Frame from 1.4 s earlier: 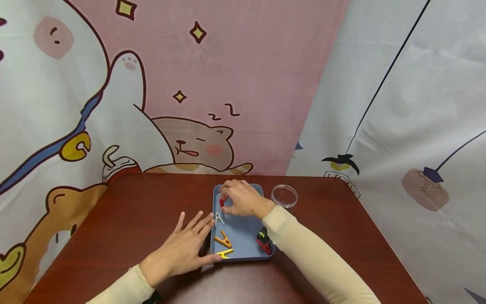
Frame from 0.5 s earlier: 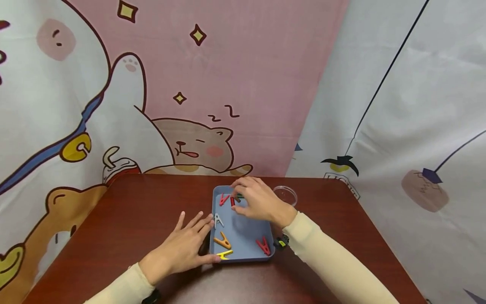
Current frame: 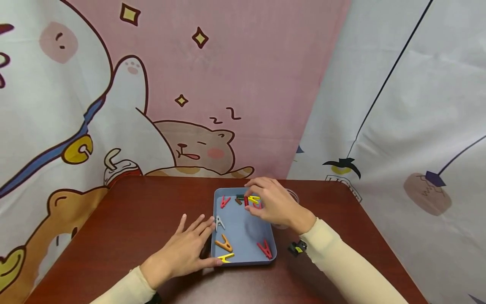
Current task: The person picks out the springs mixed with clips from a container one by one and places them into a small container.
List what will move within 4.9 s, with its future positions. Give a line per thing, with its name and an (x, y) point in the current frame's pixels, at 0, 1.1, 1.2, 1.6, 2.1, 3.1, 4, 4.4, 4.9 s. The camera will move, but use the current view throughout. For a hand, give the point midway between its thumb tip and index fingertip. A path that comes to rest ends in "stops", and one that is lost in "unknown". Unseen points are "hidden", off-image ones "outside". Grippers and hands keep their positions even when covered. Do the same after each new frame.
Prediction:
red spring: (246, 201) (281, 194) (282, 195) (283, 197) (283, 197) hidden hidden hidden hidden
right hand: (251, 205) (286, 197) (287, 197) (288, 201) (288, 201) (286, 198) (269, 197) (257, 198) (245, 201)

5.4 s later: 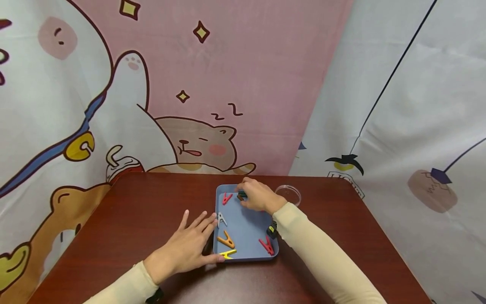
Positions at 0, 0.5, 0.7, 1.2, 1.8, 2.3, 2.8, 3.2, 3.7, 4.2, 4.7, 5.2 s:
brown spring: (240, 198) (240, 198) (240, 198) (240, 197) (240, 197) (240, 195) (242, 191) (247, 191) (258, 190) (272, 190) (282, 190) (284, 192)
right hand: (242, 199) (244, 200) (244, 199) (244, 198) (245, 198) (244, 197) (247, 194) (253, 194) (264, 192) (275, 192) (285, 192) (288, 195)

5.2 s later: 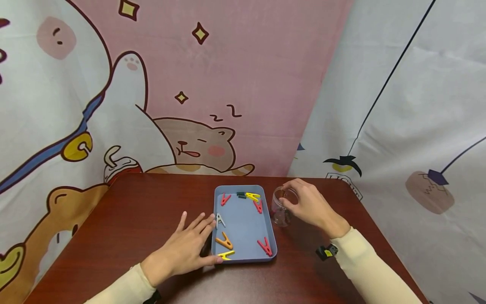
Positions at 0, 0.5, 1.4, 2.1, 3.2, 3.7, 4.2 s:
right hand: (287, 196) (287, 197) (285, 196) (281, 194) (256, 195) (244, 196) (240, 196)

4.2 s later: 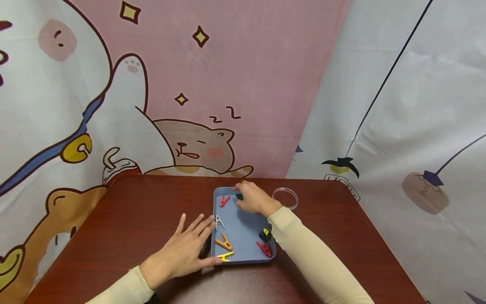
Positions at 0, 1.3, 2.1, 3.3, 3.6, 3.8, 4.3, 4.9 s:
dark green spring: (240, 198) (237, 204) (238, 204) (237, 204) (239, 201) (241, 200) (252, 197) (276, 194)
right hand: (239, 197) (244, 199) (239, 209) (240, 205) (240, 205) (242, 204) (254, 201) (279, 197)

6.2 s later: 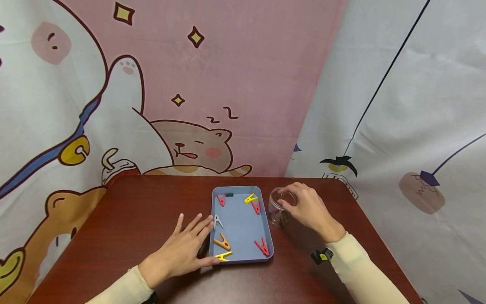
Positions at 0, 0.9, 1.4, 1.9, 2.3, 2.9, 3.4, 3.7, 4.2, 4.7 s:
right hand: (285, 199) (282, 197) (268, 195) (250, 197) (242, 197) (236, 197) (234, 199) (232, 200) stops

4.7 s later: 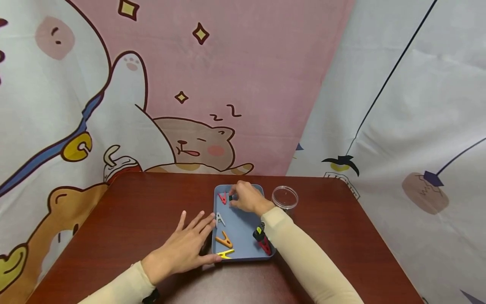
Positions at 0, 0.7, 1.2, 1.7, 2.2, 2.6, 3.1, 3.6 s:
dark green spring: (231, 198) (233, 198) (234, 200) (239, 200) (250, 198) (263, 196) (277, 193) (285, 194)
right hand: (235, 201) (237, 201) (238, 203) (242, 203) (253, 202) (266, 200) (280, 197) (289, 196)

